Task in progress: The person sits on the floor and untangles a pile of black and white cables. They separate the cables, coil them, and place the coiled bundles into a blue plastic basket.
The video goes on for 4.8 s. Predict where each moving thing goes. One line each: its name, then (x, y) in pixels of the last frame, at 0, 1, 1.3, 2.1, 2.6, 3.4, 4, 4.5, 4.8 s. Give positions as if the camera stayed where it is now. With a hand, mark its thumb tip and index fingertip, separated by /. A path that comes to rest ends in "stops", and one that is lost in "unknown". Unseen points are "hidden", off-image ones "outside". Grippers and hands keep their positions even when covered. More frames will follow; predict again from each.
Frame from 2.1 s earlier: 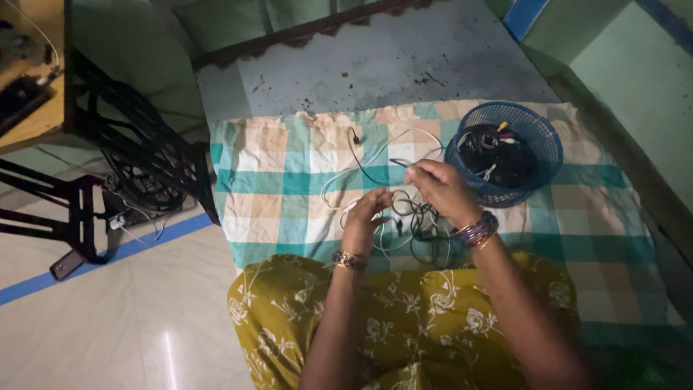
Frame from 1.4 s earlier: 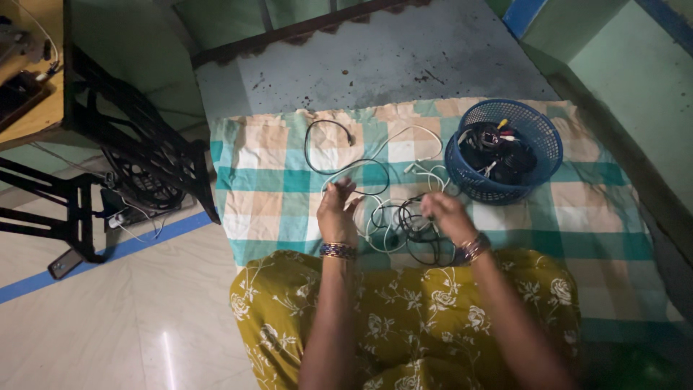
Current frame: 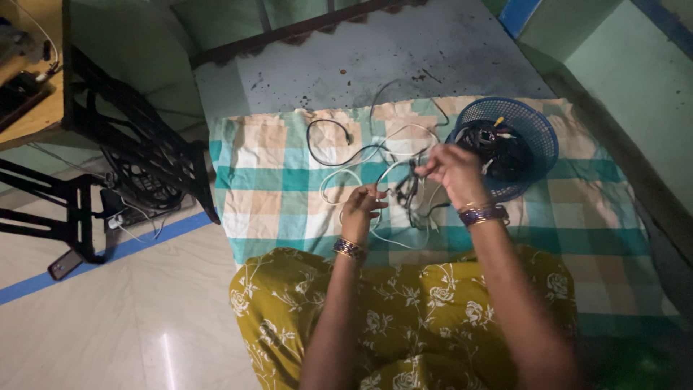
long black cable: (398, 168) (386, 191) (386, 196) (379, 185) (381, 188) (382, 189) (380, 185) (382, 189) (384, 190)
thin black cable: (412, 197) (407, 239) (405, 242) (399, 219) (407, 213) (412, 206) (427, 199) (428, 201) (443, 189)
left hand: (371, 192)/(376, 189) (395, 220)/(387, 215) (392, 207)/(394, 204) (399, 204)/(408, 207) (393, 199)/(406, 202) (365, 196)/(375, 193) (369, 198)/(377, 191) (370, 201)/(378, 196) (360, 195)/(362, 194)
right hand: (438, 148)/(435, 157) (505, 121)/(493, 133) (422, 176)/(415, 183) (408, 218)/(404, 212) (410, 216)/(405, 213) (413, 233)/(403, 229) (433, 209)/(441, 191) (420, 217)/(418, 225) (444, 208)/(442, 222)

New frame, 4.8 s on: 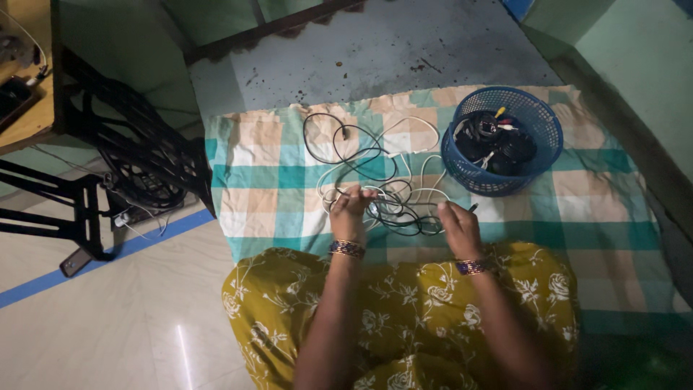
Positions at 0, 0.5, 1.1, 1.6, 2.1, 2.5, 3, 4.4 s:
left hand: (356, 192)/(359, 190) (416, 225)/(418, 218) (400, 230)/(396, 219) (416, 226)/(399, 192) (412, 227)/(409, 223) (396, 217)/(391, 193) (384, 218)/(395, 215) (377, 222)/(384, 218)
right hand: (442, 205)/(442, 219) (425, 233)/(419, 226) (433, 214)/(432, 211) (425, 223)/(422, 212) (422, 225)/(419, 219) (443, 211)/(443, 208) (436, 211)/(439, 209) (412, 221)/(408, 221)

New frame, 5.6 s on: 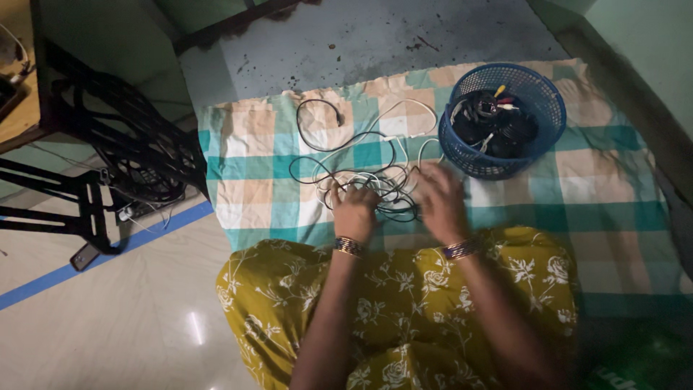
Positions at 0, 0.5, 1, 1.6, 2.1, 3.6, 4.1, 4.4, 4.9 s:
left hand: (371, 203)/(376, 201) (350, 194)/(357, 192) (354, 193)/(357, 191) (344, 188)/(356, 182) (397, 209)/(403, 198) (376, 191)/(376, 185) (389, 199)/(391, 190) (380, 204)/(391, 195) (396, 212)/(405, 209)
right hand: (417, 191)/(415, 175) (426, 192)/(418, 186) (428, 194)/(419, 192) (436, 193)/(428, 189) (413, 203)/(411, 200) (441, 191)/(431, 197) (456, 188)/(443, 170) (453, 186)/(438, 169) (429, 194)/(418, 175)

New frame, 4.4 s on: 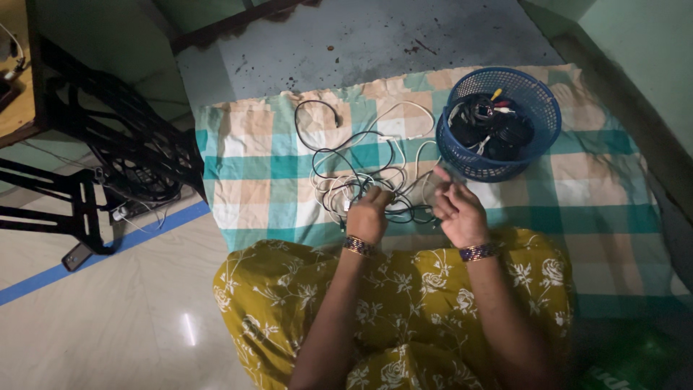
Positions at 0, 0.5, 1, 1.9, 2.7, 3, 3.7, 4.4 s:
long black cable: (390, 184) (390, 188) (391, 189) (392, 194) (393, 194) (396, 196) (399, 200) (403, 195)
left hand: (381, 206)/(392, 196) (397, 213)/(406, 210) (399, 210)/(406, 209) (383, 198)/(384, 195) (398, 212)/(402, 208) (387, 206)/(393, 199) (387, 197)/(382, 191) (382, 198)/(383, 195)
right hand: (453, 188)/(438, 171) (429, 195)/(419, 177) (420, 214)/(405, 189) (413, 208)/(400, 220) (412, 205)/(405, 207) (413, 210)/(404, 203) (414, 216)/(406, 223) (494, 182)/(483, 182)

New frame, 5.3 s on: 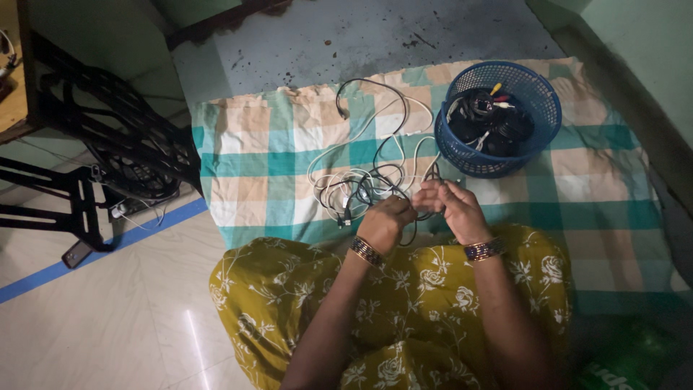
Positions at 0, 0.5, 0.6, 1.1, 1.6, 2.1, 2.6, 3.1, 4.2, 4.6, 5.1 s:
long black cable: (401, 191) (401, 191) (403, 193) (407, 193) (399, 198) (418, 200) (414, 202) (421, 191) (434, 196) (436, 197) (423, 195)
left hand: (403, 227)/(414, 217) (405, 225)/(412, 220) (393, 233)/(400, 222) (393, 202)/(395, 181) (366, 182)/(373, 180) (413, 231)/(426, 209) (406, 235)/(408, 225) (418, 236)/(424, 223) (407, 219)/(414, 204) (404, 223)/(420, 213) (400, 222)/(413, 218)
right hand: (444, 186)/(425, 185) (445, 181)/(425, 179) (468, 174)/(445, 172) (439, 189)/(419, 197) (421, 203)/(401, 214) (480, 181)/(455, 168) (452, 181)/(444, 160) (425, 195)/(422, 175) (493, 183)/(460, 170) (478, 178)/(465, 159) (443, 191)/(430, 171)

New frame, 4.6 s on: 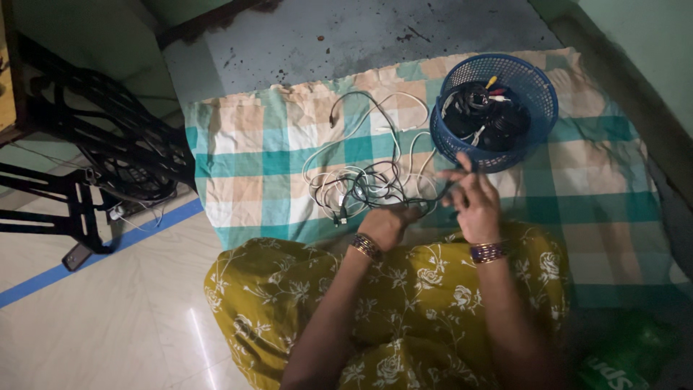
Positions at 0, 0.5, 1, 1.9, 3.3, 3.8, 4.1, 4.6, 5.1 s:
long black cable: (433, 195) (419, 193) (412, 193) (436, 193) (403, 215) (432, 193) (435, 193) (435, 188) (406, 219)
left hand: (401, 221)/(417, 210) (396, 221)/(409, 216) (409, 224)/(414, 211) (408, 220)/(407, 199) (364, 203)/(368, 192) (392, 209)/(396, 196) (399, 228)/(411, 209) (406, 229)/(409, 220) (380, 199)/(382, 192)
right hand: (474, 175)/(461, 155) (439, 189)/(426, 169) (414, 207)/(408, 198) (489, 176)/(459, 163) (409, 215)/(393, 227) (475, 186)/(440, 174) (470, 179)/(436, 167) (424, 195)/(426, 170) (425, 223)/(402, 233)

